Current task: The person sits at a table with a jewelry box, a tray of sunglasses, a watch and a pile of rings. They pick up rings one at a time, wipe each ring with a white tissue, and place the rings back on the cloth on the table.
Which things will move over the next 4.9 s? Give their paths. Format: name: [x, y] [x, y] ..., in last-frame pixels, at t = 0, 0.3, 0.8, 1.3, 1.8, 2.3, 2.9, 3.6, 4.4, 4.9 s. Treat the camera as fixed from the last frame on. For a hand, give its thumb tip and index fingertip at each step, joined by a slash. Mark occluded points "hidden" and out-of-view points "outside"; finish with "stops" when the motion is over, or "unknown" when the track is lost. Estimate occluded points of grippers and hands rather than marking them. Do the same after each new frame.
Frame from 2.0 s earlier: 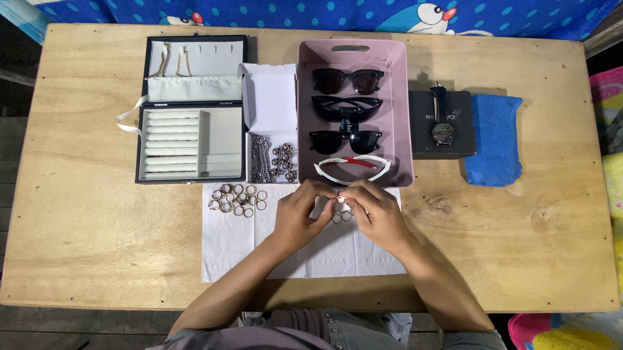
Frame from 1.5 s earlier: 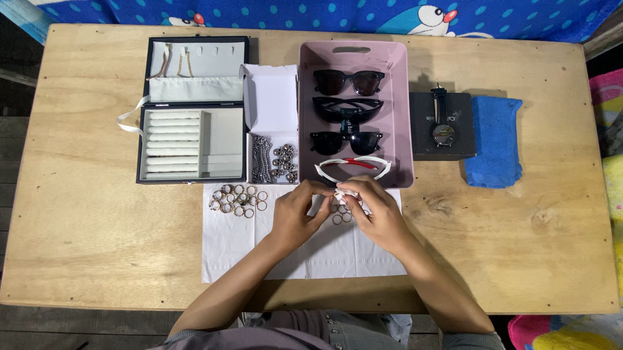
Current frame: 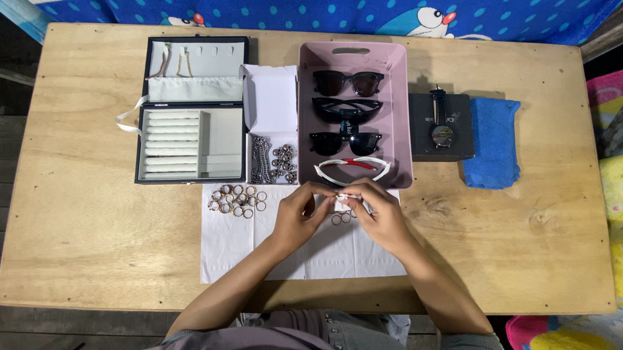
small folded white tissue: [343, 202] [340, 202] [341, 202] [342, 203] [340, 202] [343, 204] [345, 205] [348, 203] [289, 230] [288, 223]
thin rose-gold ring: [338, 195] [337, 195] [337, 195] [338, 196] [336, 195] [337, 195] [339, 197] [335, 197] [270, 207] [273, 205]
left hand: [333, 202]/[331, 193] [331, 201]/[328, 192] [332, 202]/[329, 194] [333, 204]/[330, 195] [332, 202]/[328, 194] [333, 202]/[329, 196] [332, 204]/[329, 198] [329, 205]/[327, 196] [265, 207]/[261, 206] [266, 208]/[262, 204]
right hand: [344, 201]/[343, 191] [343, 200]/[342, 191] [344, 199]/[342, 192] [346, 200]/[344, 194] [345, 201]/[341, 192] [342, 203]/[344, 192] [342, 205]/[342, 193] [347, 202]/[344, 187] [286, 237]/[278, 212] [287, 231]/[281, 206]

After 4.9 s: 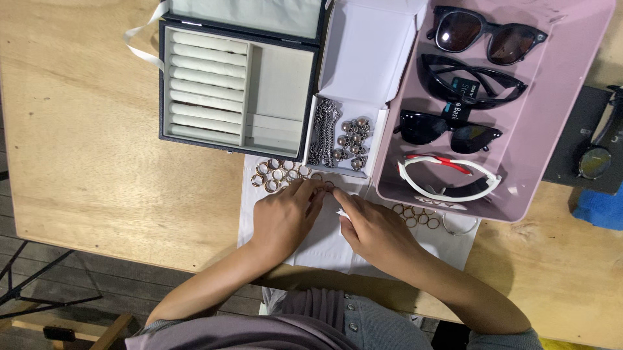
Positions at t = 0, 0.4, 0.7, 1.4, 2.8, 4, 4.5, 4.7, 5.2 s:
small folded white tissue: [344, 214] [342, 206] [345, 216] [430, 240] [422, 245] [428, 223] stops
gold band ring: hidden hidden hidden hidden [414, 233] [424, 213] stops
left hand: [322, 194]/[318, 187] [314, 197]/[316, 177] [317, 199]/[320, 178] [387, 226]/[389, 202] [406, 237]/[402, 228] [412, 217]/[413, 212] stops
right hand: [341, 223]/[337, 190] [339, 215]/[333, 176] [340, 223]/[338, 196] [425, 241]/[431, 223] [431, 242]/[430, 229] [426, 221]/[436, 211] [421, 216]/[429, 210] stops

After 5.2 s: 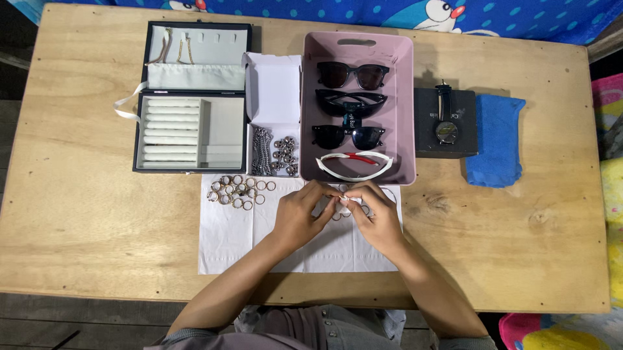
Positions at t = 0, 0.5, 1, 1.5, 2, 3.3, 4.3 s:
small folded white tissue: [347, 204] [347, 201] [347, 200] [345, 203] [345, 200] [345, 193] [341, 189]
gold band ring: [342, 196] [341, 195] [339, 194] [341, 194] [339, 195] [337, 186] [333, 183]
left hand: [335, 201]/[334, 194] [335, 202]/[330, 193] [334, 201]/[330, 194] [335, 200]/[331, 194] [333, 199]/[330, 191] [333, 191]/[331, 183] [331, 188]/[327, 179]
right hand: [346, 201]/[348, 193] [345, 201]/[347, 191] [344, 203]/[343, 192] [346, 200]/[347, 193] [344, 198]/[345, 191] [344, 192]/[344, 183] [340, 193]/[341, 181]

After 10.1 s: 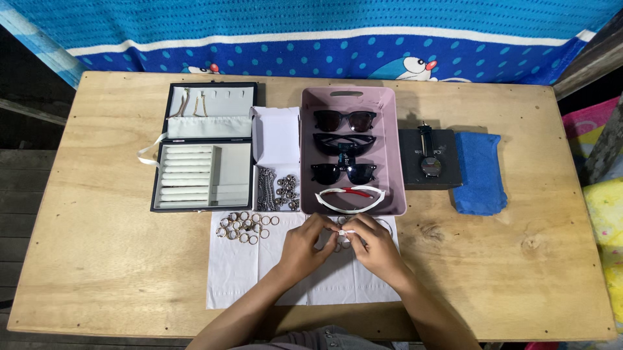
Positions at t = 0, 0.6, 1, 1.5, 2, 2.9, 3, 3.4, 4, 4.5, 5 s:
small folded white tissue: [345, 235] [346, 235] [344, 231] [345, 231] [344, 235] [345, 235] [345, 234] [345, 235] [347, 236] [335, 239] [284, 269]
gold band ring: [340, 230] [341, 230] [336, 226] [337, 227] [339, 231] [340, 230] [339, 229] [339, 229] [340, 230] [309, 227] [248, 251]
left hand: [335, 236]/[334, 228] [337, 237]/[334, 228] [332, 232]/[328, 224] [333, 233]/[330, 226] [334, 236]/[333, 227] [336, 237]/[334, 227] [335, 235]/[332, 226] [335, 236]/[333, 228] [335, 237]/[332, 227] [305, 230]/[300, 225] [247, 254]/[241, 250]
right hand: [347, 233]/[345, 227] [349, 232]/[345, 227] [344, 233]/[341, 222] [344, 234]/[342, 225] [348, 234]/[345, 227] [349, 234]/[345, 227] [347, 234]/[344, 226] [348, 233]/[345, 226] [346, 234]/[344, 226] [332, 239]/[331, 220] [277, 270]/[270, 248]

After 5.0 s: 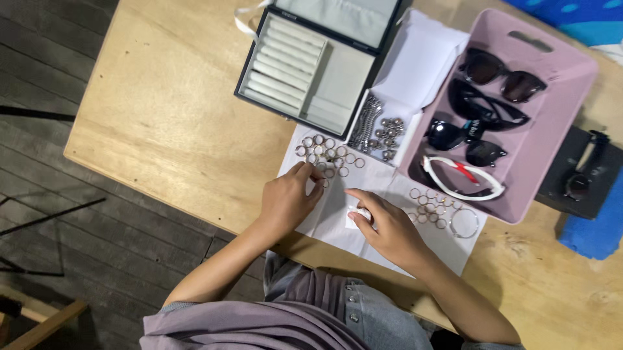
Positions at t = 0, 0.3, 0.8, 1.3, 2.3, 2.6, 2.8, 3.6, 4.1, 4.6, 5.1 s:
small folded white tissue: [357, 218] [340, 213] [327, 209] [363, 221] [445, 244] [437, 243] [438, 244] [436, 247] [434, 240] stops
gold band ring: [324, 182] [312, 176] [309, 176] stops
thin metal ring: [412, 217] [412, 217] [412, 217] [412, 217] [412, 217] [412, 217] [412, 217] [412, 217] [412, 217] [413, 232] [424, 233]
left hand: [322, 184]/[317, 177] [310, 182]/[303, 176] [311, 175]/[300, 174] [339, 199]/[334, 195] [406, 220]/[401, 207] [403, 220]/[393, 210] [402, 221]/[393, 211] [404, 226]/[401, 214] [402, 224]/[402, 208] [399, 229]/[399, 211] [410, 233]/[407, 224]
right hand: [350, 216]/[350, 190] [333, 209]/[332, 183] [320, 207]/[320, 183] [360, 220]/[361, 211] [445, 245]/[449, 235] [437, 246]/[439, 233] [439, 246]/[442, 233] [438, 248]/[441, 237] [436, 243]/[436, 231] [435, 241]/[436, 227] [438, 241]/[441, 227]

